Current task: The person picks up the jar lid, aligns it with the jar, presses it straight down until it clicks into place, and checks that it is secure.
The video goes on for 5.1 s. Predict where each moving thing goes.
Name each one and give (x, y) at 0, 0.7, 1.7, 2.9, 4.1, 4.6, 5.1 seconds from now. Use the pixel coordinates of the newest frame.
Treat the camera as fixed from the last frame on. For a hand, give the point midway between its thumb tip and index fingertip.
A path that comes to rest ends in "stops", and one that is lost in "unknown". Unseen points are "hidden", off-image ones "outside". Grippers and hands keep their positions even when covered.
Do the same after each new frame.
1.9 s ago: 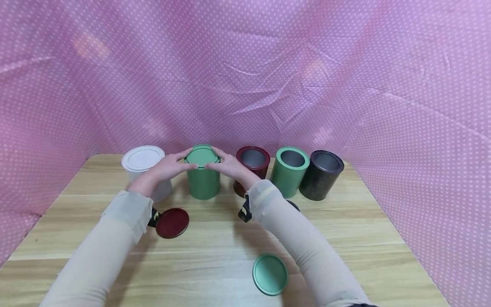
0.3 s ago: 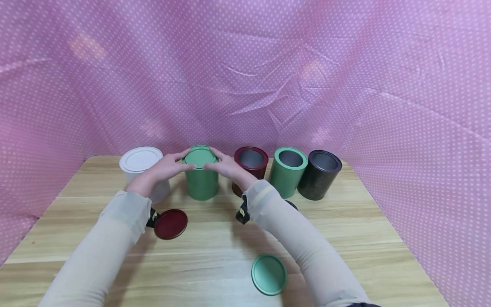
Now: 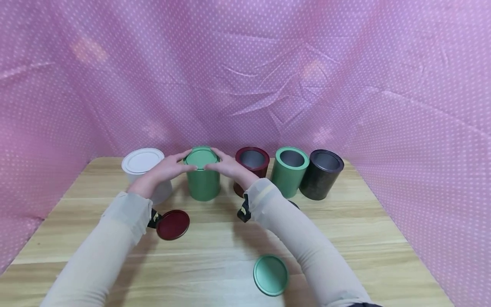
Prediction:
left hand: (192, 156) (194, 158) (232, 196) (184, 212) (164, 221) (164, 224) (166, 230)
right hand: (205, 156) (210, 156) (256, 192) (203, 213) (177, 219) (177, 222) (179, 225)

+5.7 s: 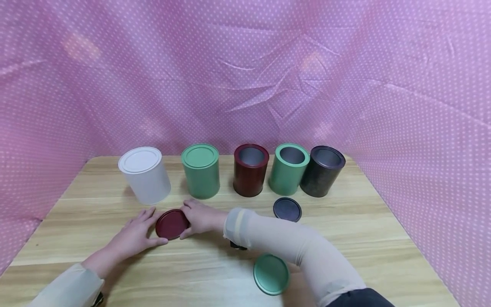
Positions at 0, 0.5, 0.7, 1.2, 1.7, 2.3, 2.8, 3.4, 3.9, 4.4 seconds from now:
dark red jar lid: (173, 223) (171, 219) (171, 217) (174, 212) (181, 206) (197, 196) (217, 187) (235, 174) (247, 160) (253, 152)
left hand: (164, 226) (164, 223) (164, 222) (167, 215) (171, 208) (188, 198) (206, 188) (227, 175) (238, 161) (244, 152)
right hand: (177, 223) (177, 219) (177, 218) (180, 212) (186, 205) (203, 195) (222, 188) (242, 176) (253, 163) (259, 152)

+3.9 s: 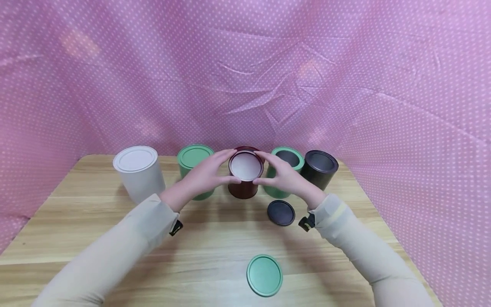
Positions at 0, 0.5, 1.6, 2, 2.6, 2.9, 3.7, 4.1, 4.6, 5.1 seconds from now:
dark red jar lid: (246, 165) (252, 157) (249, 152) (247, 153) (246, 154) stops
left hand: (235, 165) (241, 156) (241, 151) (239, 152) (238, 154) stops
right hand: (251, 167) (257, 156) (252, 150) (250, 152) (249, 155) stops

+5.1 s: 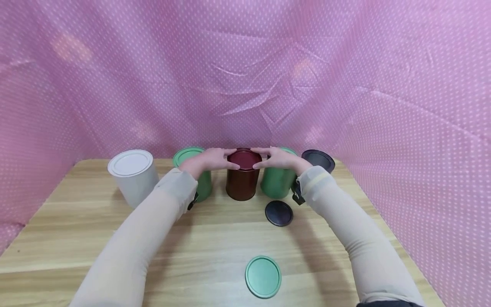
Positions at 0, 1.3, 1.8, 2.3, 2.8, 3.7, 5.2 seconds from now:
left hand: (235, 158) (235, 159) (236, 161) (235, 159) (236, 157) (240, 178) (246, 264)
right hand: (249, 157) (249, 158) (249, 160) (248, 159) (249, 154) (263, 166) (269, 268)

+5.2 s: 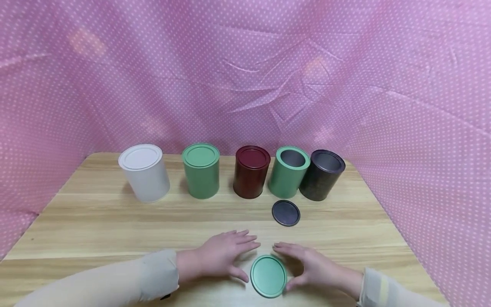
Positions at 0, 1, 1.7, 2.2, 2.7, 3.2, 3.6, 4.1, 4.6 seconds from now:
green jar lid: (269, 275) (266, 270) (266, 266) (267, 259) (269, 244) (273, 232) (278, 219) (281, 196) (289, 182)
left hand: (251, 262) (254, 265) (255, 263) (254, 255) (256, 240) (260, 228) (265, 215) (268, 194) (276, 180)
right hand: (274, 267) (271, 269) (270, 265) (271, 256) (273, 242) (279, 230) (284, 217) (288, 197) (297, 182)

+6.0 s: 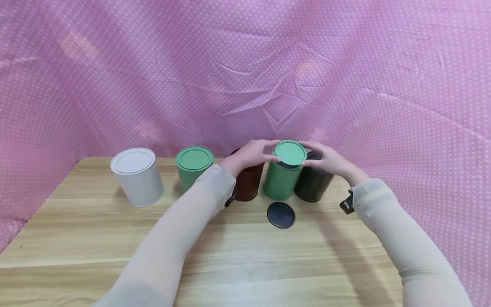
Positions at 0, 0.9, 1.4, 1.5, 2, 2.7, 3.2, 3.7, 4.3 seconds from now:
left hand: (277, 150) (276, 155) (276, 155) stops

